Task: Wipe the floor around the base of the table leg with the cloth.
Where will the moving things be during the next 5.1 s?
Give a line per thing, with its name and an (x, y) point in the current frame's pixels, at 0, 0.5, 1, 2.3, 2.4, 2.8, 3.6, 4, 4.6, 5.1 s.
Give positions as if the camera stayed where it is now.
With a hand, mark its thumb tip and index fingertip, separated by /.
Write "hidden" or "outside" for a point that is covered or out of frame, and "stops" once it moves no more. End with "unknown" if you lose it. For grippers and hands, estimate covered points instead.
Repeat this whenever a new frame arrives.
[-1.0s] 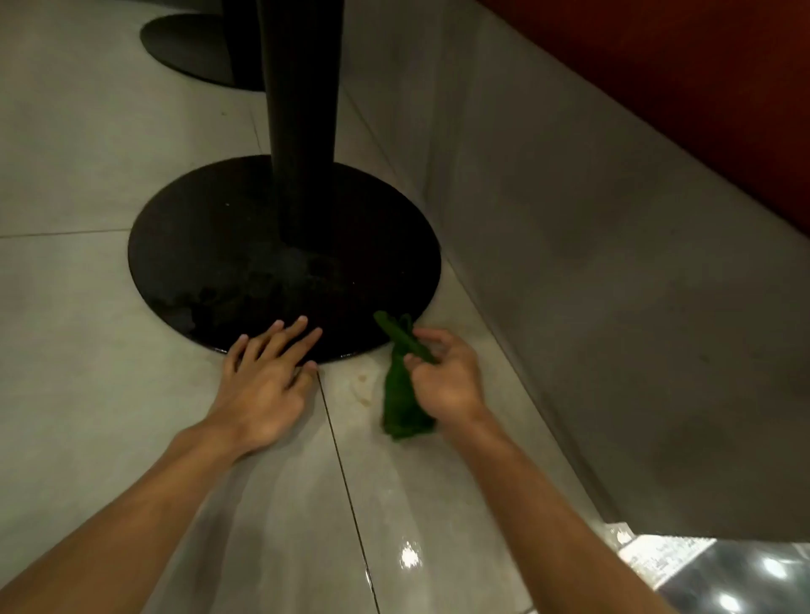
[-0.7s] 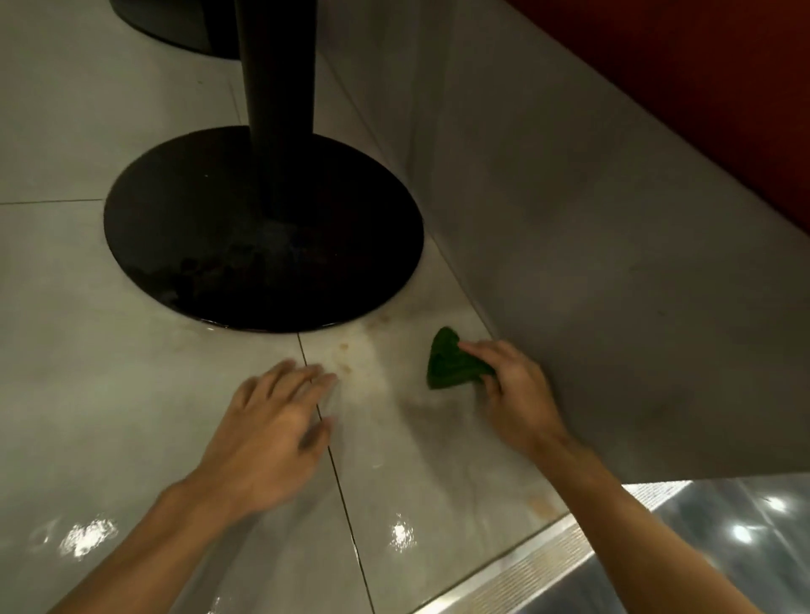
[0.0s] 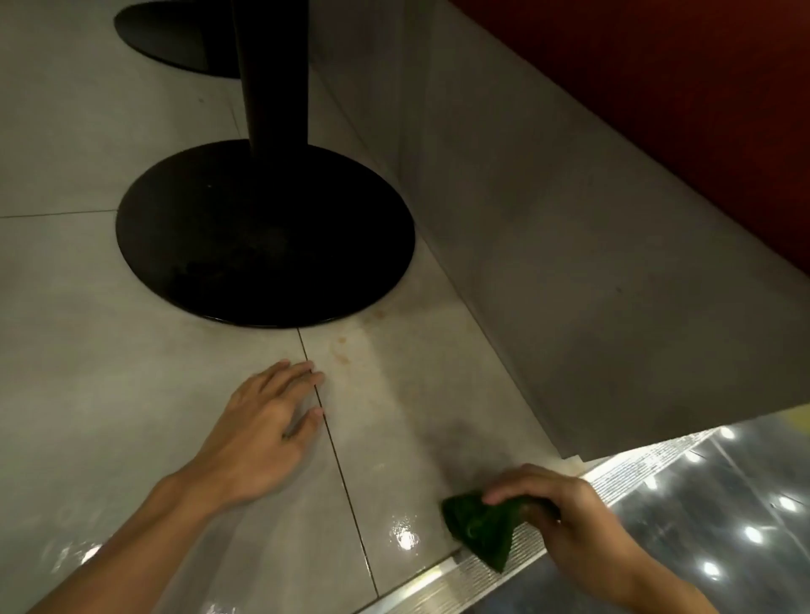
green cleaning cloth: (489, 524) (413, 298) (364, 328) (393, 312) (378, 296) (254, 366) (412, 257) (396, 287) (379, 322) (321, 401)
left hand: (319, 406)/(326, 366) (271, 332)/(263, 297) (273, 329)/(264, 299) (251, 322)/(259, 301) (235, 319)/(245, 300) (197, 319)/(217, 312) (286, 300)/(283, 275) (291, 306)/(290, 283) (286, 306)/(289, 286) (290, 312)/(289, 295)
right hand: (519, 501)/(484, 496) (430, 302)/(422, 279) (382, 354)/(362, 331) (433, 299)/(397, 295) (422, 293)/(386, 284) (295, 366)/(245, 347) (431, 255)/(429, 247) (400, 312)/(411, 286) (409, 325)/(381, 288) (353, 401)/(316, 372)

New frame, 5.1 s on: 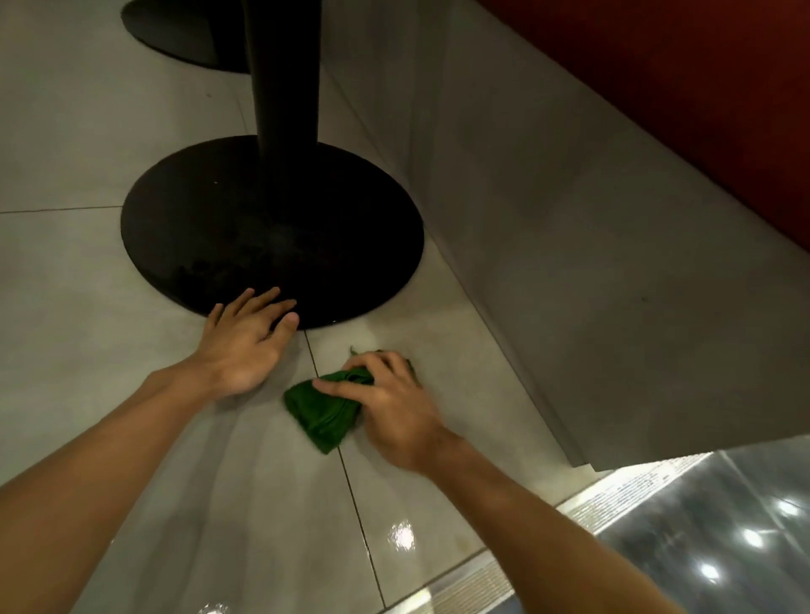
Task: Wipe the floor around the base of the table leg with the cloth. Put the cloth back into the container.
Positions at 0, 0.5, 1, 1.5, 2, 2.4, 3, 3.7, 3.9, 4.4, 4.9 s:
green cleaning cloth: (328, 406) (435, 503) (520, 455) (383, 559) (351, 523) outside (492, 537) outside hidden hidden hidden
left hand: (297, 314)/(296, 296) (315, 438)/(321, 390) (313, 440)/(321, 392) (311, 441)/(322, 391) (302, 428)/(321, 391) (300, 428)/(320, 395) (304, 427)/(321, 397) outside unknown
right hand: (360, 407)/(323, 376) (470, 512)/(429, 469) (551, 480)/(525, 429) outside/(379, 543) (415, 539)/(351, 498) outside (546, 532)/(473, 517) outside unknown

